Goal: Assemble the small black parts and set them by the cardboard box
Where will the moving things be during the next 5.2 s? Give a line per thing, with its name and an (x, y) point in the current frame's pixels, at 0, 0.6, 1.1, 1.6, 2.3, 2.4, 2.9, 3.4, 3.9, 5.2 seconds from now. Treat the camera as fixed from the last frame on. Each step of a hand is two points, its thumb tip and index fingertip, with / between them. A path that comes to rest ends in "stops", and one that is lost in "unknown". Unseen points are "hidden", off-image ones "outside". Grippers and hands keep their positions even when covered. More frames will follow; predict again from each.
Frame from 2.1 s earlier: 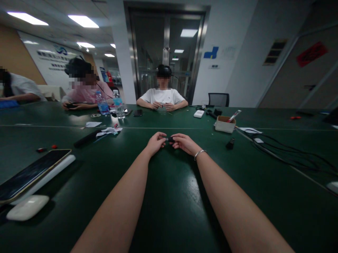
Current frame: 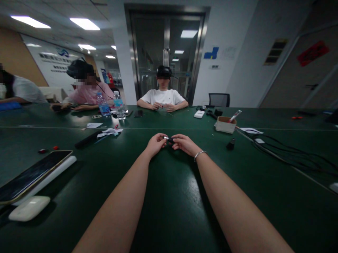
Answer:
right hand: (173, 141)/(172, 138) (172, 141)/(170, 139) (172, 142)/(170, 139) (171, 145)/(170, 139) (170, 147)/(169, 140) (170, 147)/(169, 140) (170, 147)/(169, 141) (170, 148)/(168, 141) (169, 146)/(169, 142) (169, 145)/(170, 141)

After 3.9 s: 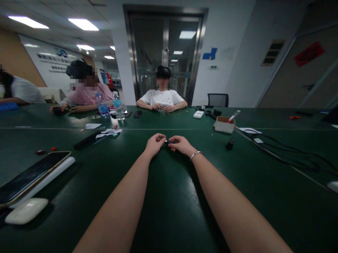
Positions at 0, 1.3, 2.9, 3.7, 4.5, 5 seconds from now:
small black part with metal tip: (170, 143) (170, 142) (173, 142) (159, 143) (94, 156) (93, 156)
small black part with metal tip: (230, 145) (230, 145) (230, 145) hidden (162, 143) (162, 144)
left hand: (165, 139)/(166, 138) (167, 140)/(167, 138) (164, 137)/(164, 136) (164, 141)/(162, 142) (91, 149)/(90, 150) (93, 152)/(92, 152)

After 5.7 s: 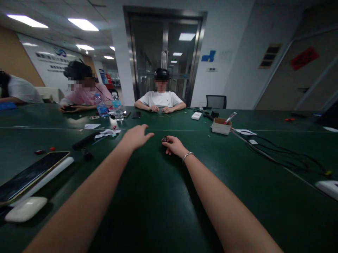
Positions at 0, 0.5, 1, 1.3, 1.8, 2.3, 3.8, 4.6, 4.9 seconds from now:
left hand: (151, 135)/(146, 130) (164, 143)/(164, 142) (165, 142)/(165, 144) (165, 141)/(164, 145) (165, 138)/(163, 147) (166, 145)/(165, 141) (163, 139)/(165, 140) stops
right hand: (163, 143)/(162, 141) (167, 144)/(166, 141) (169, 142)/(168, 141) (169, 143)/(168, 140) (169, 143)/(168, 139) (169, 139)/(170, 143) stops

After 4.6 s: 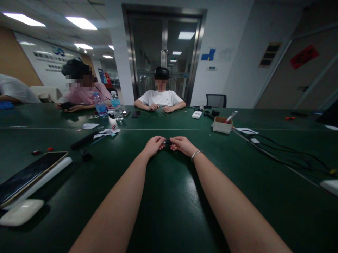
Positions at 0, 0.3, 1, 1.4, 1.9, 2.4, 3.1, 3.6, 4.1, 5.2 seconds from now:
right hand: (169, 139)/(170, 142) (169, 139)/(170, 142) (169, 139)/(170, 142) (169, 139)/(170, 142) (170, 139)/(170, 142) (170, 139)/(170, 141) (170, 140)/(169, 135) (171, 140)/(170, 137) (171, 141)/(171, 133) (171, 141)/(169, 134)

